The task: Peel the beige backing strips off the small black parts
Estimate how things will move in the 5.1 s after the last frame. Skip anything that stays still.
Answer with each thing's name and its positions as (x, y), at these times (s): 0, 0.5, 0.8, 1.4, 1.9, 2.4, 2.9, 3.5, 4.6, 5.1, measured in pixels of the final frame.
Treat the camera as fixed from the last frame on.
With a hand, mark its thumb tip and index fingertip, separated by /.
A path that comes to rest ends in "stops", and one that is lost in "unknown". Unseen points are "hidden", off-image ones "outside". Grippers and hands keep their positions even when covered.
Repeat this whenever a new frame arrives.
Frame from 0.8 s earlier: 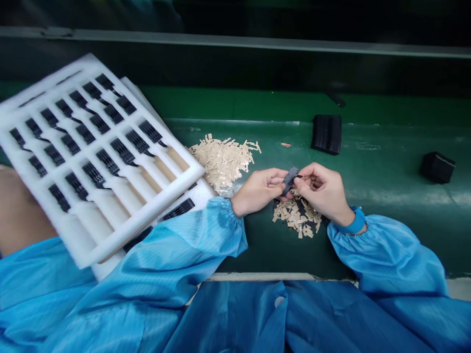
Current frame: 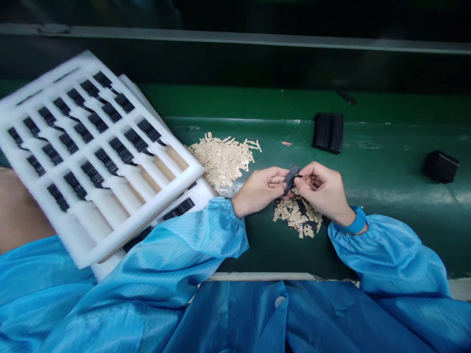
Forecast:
flat black plastic part: (290, 178) (290, 178) (290, 178) (289, 176) (284, 177) (288, 178) (291, 177) (293, 176) (303, 183) (304, 183)
left hand: (289, 188)/(297, 178) (290, 189)/(296, 178) (290, 189)/(296, 178) (292, 186)/(292, 181) (290, 181)/(285, 181) (289, 185)/(288, 180) (296, 190)/(286, 185) (290, 187)/(289, 182) (296, 186)/(292, 193) (296, 187)/(294, 192)
right hand: (295, 181)/(301, 183) (296, 181)/(302, 184) (296, 182)/(303, 185) (297, 182)/(302, 187) (314, 174)/(313, 163) (296, 181)/(297, 181) (299, 183)/(302, 184) (296, 181)/(301, 182) (296, 185)/(298, 182) (305, 173)/(306, 177)

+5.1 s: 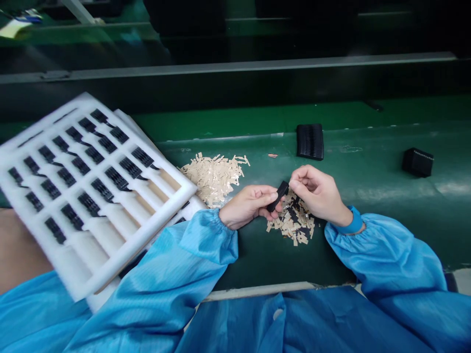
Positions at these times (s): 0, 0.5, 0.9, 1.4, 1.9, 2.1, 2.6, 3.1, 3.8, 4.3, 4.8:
flat black plastic part: (277, 196) (275, 194) (269, 207) (266, 198) (266, 145) (241, 108) stops
flat black plastic part: hidden hidden hidden hidden hidden hidden (310, 156) (278, 190) (278, 188) (255, 172) (257, 179)
stack of black plastic parts: (310, 141) (310, 141) (310, 141) (310, 141) (310, 141) (310, 141) (310, 141) (310, 141) (309, 150) (310, 154) (310, 154)
small black flex strip with beige backing: hidden hidden hidden hidden hidden hidden hidden hidden hidden (276, 196) (287, 187)
left hand: (283, 196)/(283, 201) (282, 193)/(283, 198) (286, 203)/(285, 210) (282, 192)/(285, 197) (271, 179)/(280, 188) (272, 181)/(280, 190) (275, 182)/(281, 191) (279, 186)/(274, 187) (277, 183)/(272, 188) (262, 172)/(257, 170) (271, 183)/(268, 179)
right hand: (290, 182)/(292, 185) (289, 175)/(289, 176) (287, 183)/(283, 197) (284, 181)/(287, 184) (293, 162)/(292, 157) (304, 159)/(306, 161) (313, 159)/(312, 159) (286, 184)/(287, 187) (309, 133)/(303, 132) (281, 194)/(280, 193) (284, 183)/(288, 186)

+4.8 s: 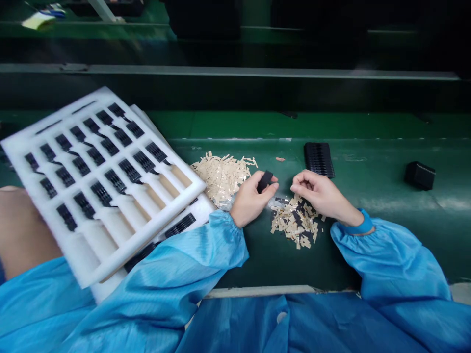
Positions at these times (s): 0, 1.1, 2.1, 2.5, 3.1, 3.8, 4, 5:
flat black plastic part: (264, 181) (270, 185) (242, 169) (267, 185) (272, 189) (268, 180) (239, 172) (282, 188)
small black flex strip with beige backing: (293, 191) (284, 192) (286, 183) (283, 189) (283, 190) (284, 183) (250, 165) (290, 183)
left hand: (278, 186)/(275, 182) (279, 192)/(274, 195) (254, 177)/(251, 169) (279, 188)/(277, 189) (281, 193)/(279, 193) (277, 181)/(276, 186) (253, 168)/(253, 171) (284, 195)/(288, 185)
right hand: (290, 187)/(294, 190) (285, 194)/(287, 198) (291, 187)/(289, 193) (287, 191)/(285, 194) (289, 190)/(286, 193) (295, 180)/(288, 177) (297, 180)/(291, 181) (290, 189)/(294, 191)

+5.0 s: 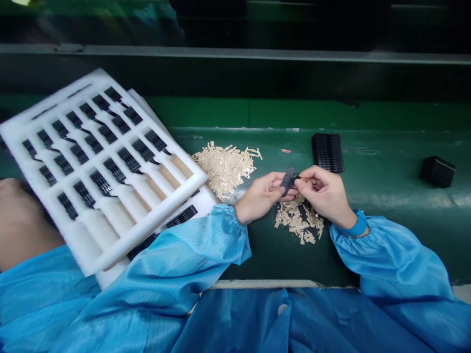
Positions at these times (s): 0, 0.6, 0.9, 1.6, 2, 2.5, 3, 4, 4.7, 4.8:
left hand: (290, 189)/(294, 178) (294, 190)/(295, 178) (295, 190)/(297, 178) (295, 190)/(296, 179) (294, 190)/(295, 178) (289, 192)/(295, 180) (296, 189)/(292, 186) (290, 192)/(286, 189) (289, 190)/(291, 186) (288, 190)/(291, 184)

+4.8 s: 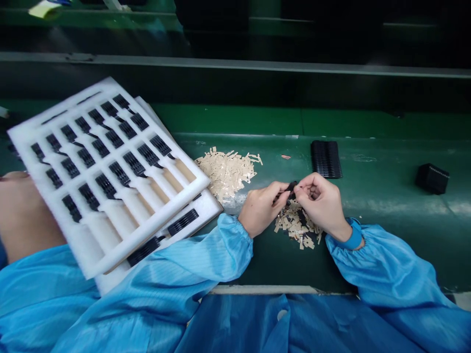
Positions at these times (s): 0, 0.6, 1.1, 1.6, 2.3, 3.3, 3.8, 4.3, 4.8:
flat black plastic part: (290, 188) (288, 189) (292, 188) (294, 194) (298, 193) (295, 197) (293, 200) (293, 183) (283, 119)
left hand: (288, 195)/(291, 189) (291, 191)/(291, 189) (290, 192)/(293, 189) (294, 192)/(290, 197) (295, 191)/(292, 196) (296, 193)/(290, 200) (297, 194)/(292, 202) (283, 176)/(285, 189) (282, 177)/(286, 190)
right hand: (296, 189)/(299, 192) (295, 186)/(298, 187) (293, 186)/(300, 186) (295, 193)/(296, 188) (301, 181)/(305, 186) (301, 184)/(289, 190) (300, 190)/(288, 189) (301, 177)/(302, 178) (328, 178)/(333, 171)

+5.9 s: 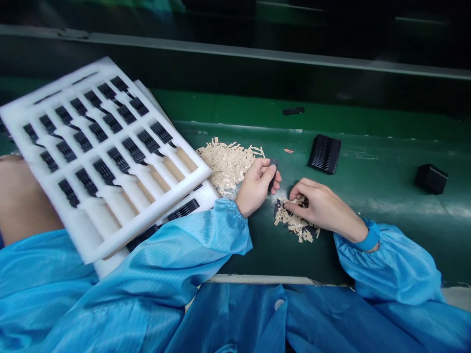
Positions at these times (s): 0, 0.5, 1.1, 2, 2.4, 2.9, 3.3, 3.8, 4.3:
flat black plastic part: (272, 176) (276, 177) (276, 178) (259, 161) (274, 177) (281, 184) (277, 180) (260, 168) (285, 188)
small black flex strip with beige backing: (286, 202) (292, 184) (288, 186) (293, 178) (292, 181) (290, 184) (293, 182) (277, 163) (293, 180)
left hand: (278, 164)/(274, 168) (288, 179)/(277, 187) (288, 179)/(281, 184) (260, 169)/(264, 162) (287, 183)/(284, 185) (285, 189)/(285, 190) (283, 184)/(284, 185) (277, 168)/(273, 169) (284, 189)/(289, 188)
right hand: (287, 203)/(294, 201) (293, 187)/(295, 188) (292, 189)/(291, 189) (298, 183)/(299, 184) (299, 184)/(299, 185) (293, 188)/(290, 188) (299, 180)/(297, 180) (294, 181)/(286, 178) (301, 179)/(299, 191)

